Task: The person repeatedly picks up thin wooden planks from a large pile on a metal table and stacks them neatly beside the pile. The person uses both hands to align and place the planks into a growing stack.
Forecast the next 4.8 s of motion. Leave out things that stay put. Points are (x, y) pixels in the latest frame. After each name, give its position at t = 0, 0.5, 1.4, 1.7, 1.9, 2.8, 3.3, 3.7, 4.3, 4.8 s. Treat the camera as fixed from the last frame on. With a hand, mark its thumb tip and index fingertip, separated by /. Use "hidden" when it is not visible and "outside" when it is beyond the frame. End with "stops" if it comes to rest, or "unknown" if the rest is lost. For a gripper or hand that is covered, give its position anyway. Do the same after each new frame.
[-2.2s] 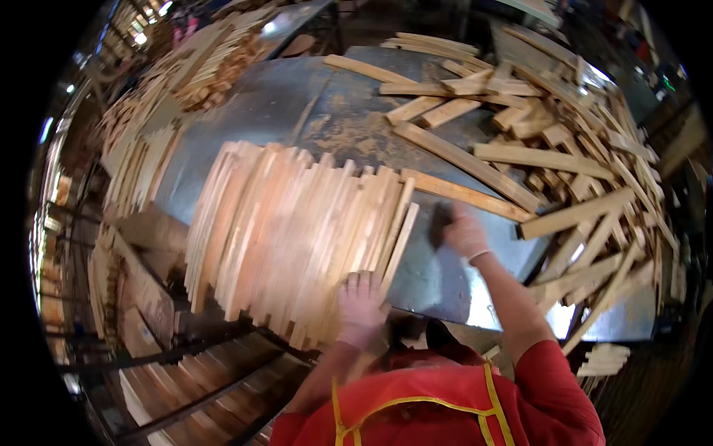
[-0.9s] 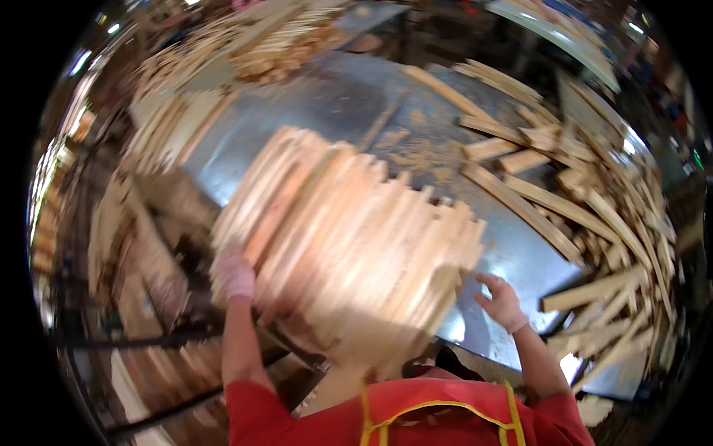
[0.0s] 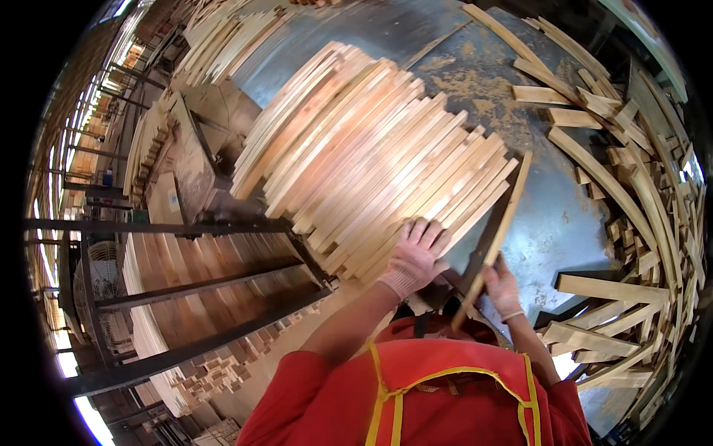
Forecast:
tan wooden plank: (498, 240) (481, 237) (601, 170) hidden hidden hidden hidden hidden hidden hidden
wide bundle of wooden planks: (435, 201) (444, 219) (541, 153) (535, 168) (457, 232) (444, 212) (434, 196) stops
pale wooden plank: hidden hidden hidden hidden hidden (473, 228) (493, 194) (413, 166) hidden hidden
left hand: (446, 262)/(446, 233) (349, 266)/(361, 267) (501, 165)/(466, 119) (470, 185)/(466, 132) (417, 205)/(427, 174) (361, 304)/(367, 281) (416, 287)/(410, 232) (389, 220)/(372, 196) (273, 162)/(265, 132) (283, 164)/(269, 139)
right hand: (485, 265)/(497, 248) (487, 232)/(504, 227) (568, 195)/(586, 172) (547, 219)/(577, 195) (502, 251)/(534, 228) (428, 282)/(440, 278) (400, 293)/(414, 275) (399, 282)/(418, 256) (481, 247)/(493, 232) (424, 274)/(451, 255)

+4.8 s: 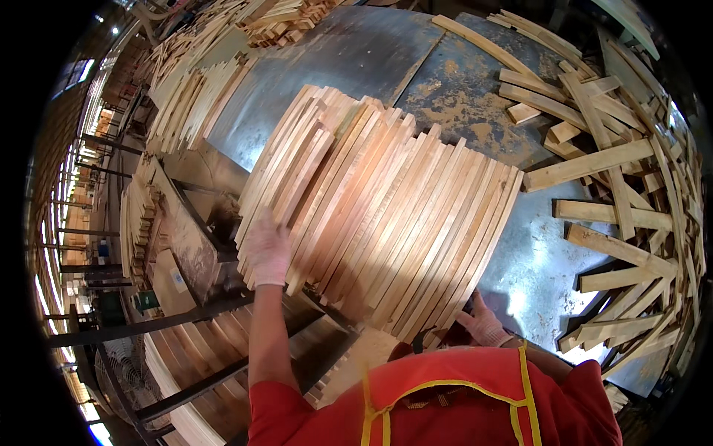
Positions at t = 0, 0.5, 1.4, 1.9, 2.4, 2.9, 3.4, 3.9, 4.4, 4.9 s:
pinkish wooden plank: (299, 184) (282, 210) hidden hidden hidden hidden hidden hidden hidden hidden
thin wooden plank: hidden hidden hidden hidden (619, 199) (607, 207) (519, 198) (364, 179) (369, 183) (369, 183)
light wooden plank: (588, 164) (588, 164) (588, 164) (588, 164) (588, 164) (588, 164) (588, 164) (571, 154) (480, 193) (487, 188)
light wooden plank: hidden hidden hidden hidden hidden hidden hidden (623, 233) (623, 233) (619, 217)
left hand: (287, 235)/(265, 211) (360, 264)/(326, 228) (295, 226)/(273, 204) (395, 252)/(368, 213) (309, 199)/(286, 168) (324, 197)/(307, 159) (459, 247)/(459, 220) (346, 238)/(331, 208) (415, 252)/(412, 210) (444, 248)/(446, 227)
right hand: (456, 313)/(476, 285) (467, 313)/(480, 295) (464, 269)/(488, 243) (463, 252)/(473, 243) (361, 193)/(394, 193) (584, 192)/(607, 210) (454, 246)/(464, 218) (539, 167)/(544, 172) (575, 219)/(592, 219) (595, 241)/(618, 226)

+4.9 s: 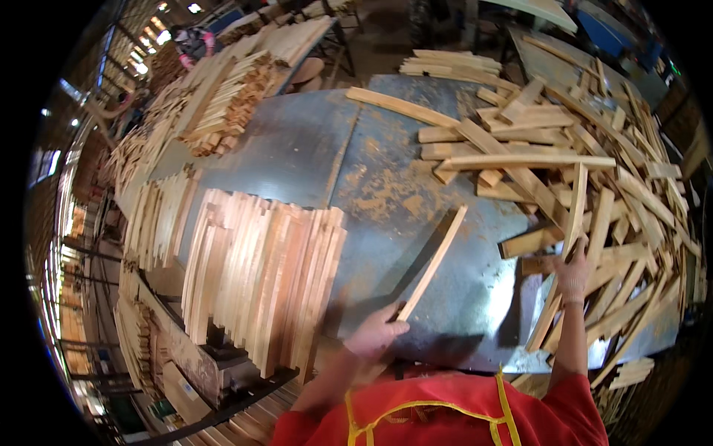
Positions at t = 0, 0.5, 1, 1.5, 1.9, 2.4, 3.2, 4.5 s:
light wooden plank: (432, 263) (336, 279) (337, 270) hidden hidden hidden hidden hidden
light wooden plank: (565, 254) (414, 278) (340, 280) (337, 274) (337, 274) (337, 274) hidden hidden
tan wooden plank: (526, 163) (526, 163) (526, 163) (526, 163) (378, 191) (420, 219) (355, 268) (355, 268)
brownish wooden plank: (518, 171) (518, 171) (518, 171) (518, 171) (518, 171) (518, 171) (521, 172) (368, 283)
left hand: (406, 326)/(406, 304) (332, 332)/(316, 313) (340, 320)/(324, 296) (336, 323)/(325, 303) (336, 314)/(331, 304) (345, 319)/(333, 299) (352, 322)/(340, 298) (362, 330)/(349, 306)
right hand: (559, 261)/(580, 237) (424, 268)/(425, 258) (424, 269)/(429, 249) (509, 254)/(492, 223) (406, 214)/(401, 179) (424, 237)/(425, 209) (545, 207)/(554, 180) (367, 327)/(371, 313)

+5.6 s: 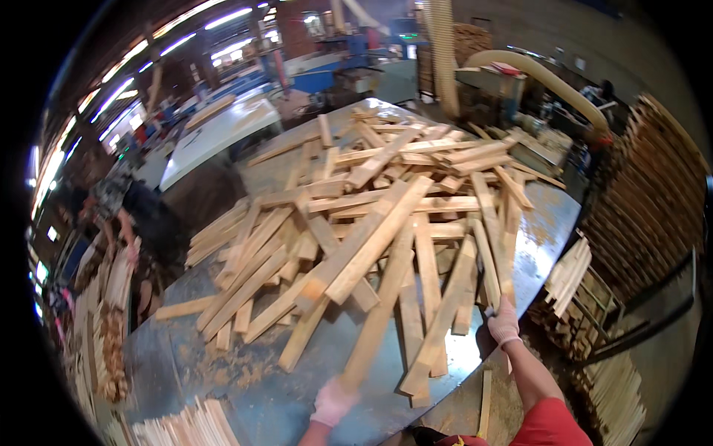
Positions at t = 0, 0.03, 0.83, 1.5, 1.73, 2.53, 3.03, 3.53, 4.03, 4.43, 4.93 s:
broad tan wooden plank: (379, 307) (375, 309) (237, 442) outside outside hidden hidden hidden hidden hidden hidden
thin pale wooden plank: (487, 259) (482, 264) outside outside outside hidden hidden hidden hidden hidden hidden
small bundle of wooden planks: hidden hidden hidden hidden hidden outside outside (210, 417) outside outside outside
left hand: (355, 388)/(344, 381) (354, 398)/(342, 389) outside outside outside outside outside (217, 433)/(204, 431) outside outside outside
right hand: (491, 317)/(501, 297) (487, 320)/(497, 298) outside/(288, 443) outside (263, 392)/(233, 374) (301, 382)/(291, 370) (261, 439)/(263, 428) (232, 427)/(234, 408) (251, 445)/(236, 424) outside (261, 368)/(238, 343)

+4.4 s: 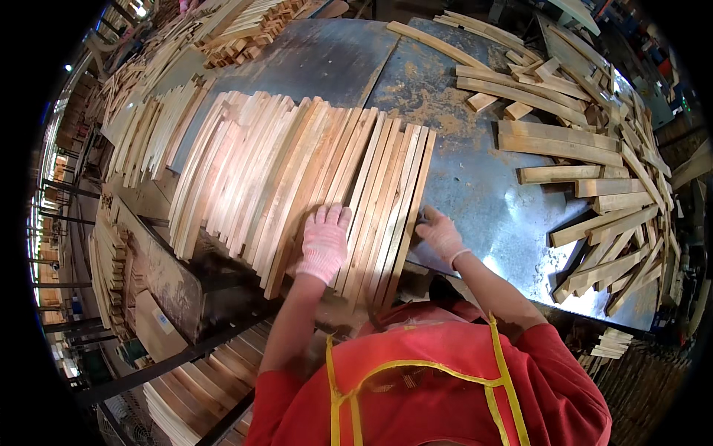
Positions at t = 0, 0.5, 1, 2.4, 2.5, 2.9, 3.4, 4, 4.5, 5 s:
small bundle of wooden planks: (388, 212) (383, 197) (383, 197) hidden hidden hidden hidden hidden hidden hidden
pair of tan wooden planks: (559, 143) (562, 138) (542, 192) hidden hidden hidden hidden hidden hidden hidden
light wooden plank: hidden hidden (622, 207) (622, 207) (622, 207) (615, 200) (495, 216) hidden hidden hidden
tan wooden plank: hidden hidden (605, 228) (605, 228) (627, 233) (622, 212) (490, 206) hidden hidden hidden
pair of long wooden planks: hidden hidden hidden hidden hidden hidden (571, 144) (571, 144) (586, 149) (541, 172)
left hand: (342, 233)/(345, 211) (432, 265)/(430, 226) (471, 256)/(466, 210) (487, 208)/(495, 170) (524, 200)/(537, 162) (579, 225)/(576, 215) (451, 298)/(449, 273) (455, 233)/(449, 198) (563, 175)/(563, 147) (520, 217)/(514, 209)
right hand: (415, 230)/(416, 213) (498, 155)/(500, 119) (497, 238)/(500, 210) (615, 228)/(623, 231) (618, 222)/(626, 229) (616, 216)/(624, 219) (486, 229)/(492, 213) (544, 196)/(545, 182) (581, 175)/(586, 172) (516, 216)/(509, 211)

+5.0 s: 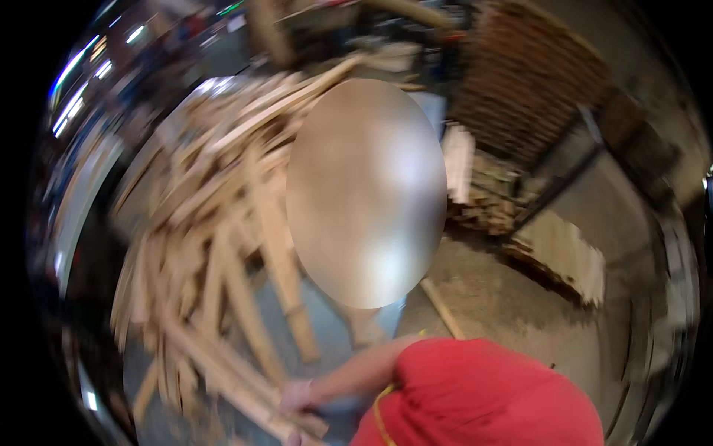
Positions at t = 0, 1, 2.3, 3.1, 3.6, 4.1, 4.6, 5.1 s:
pair of long wooden planks: (236, 376) outside hidden hidden hidden hidden hidden hidden
light wooden plank: hidden (233, 375) outside outside hidden hidden hidden hidden
light wooden plank: hidden outside outside (223, 361) (288, 402) outside stops
pair of light wooden planks: hidden hidden outside (233, 312) (278, 326) (279, 335) (280, 324) (303, 441)
left hand: (286, 411)/(281, 404) outside unknown
right hand: (286, 409)/(284, 405) (240, 372)/(231, 346) (323, 417)/(306, 399) (274, 346)/(258, 334) (330, 353)/(322, 341) (294, 359)/(283, 345) (273, 315)/(274, 301) (326, 442)/(303, 426)

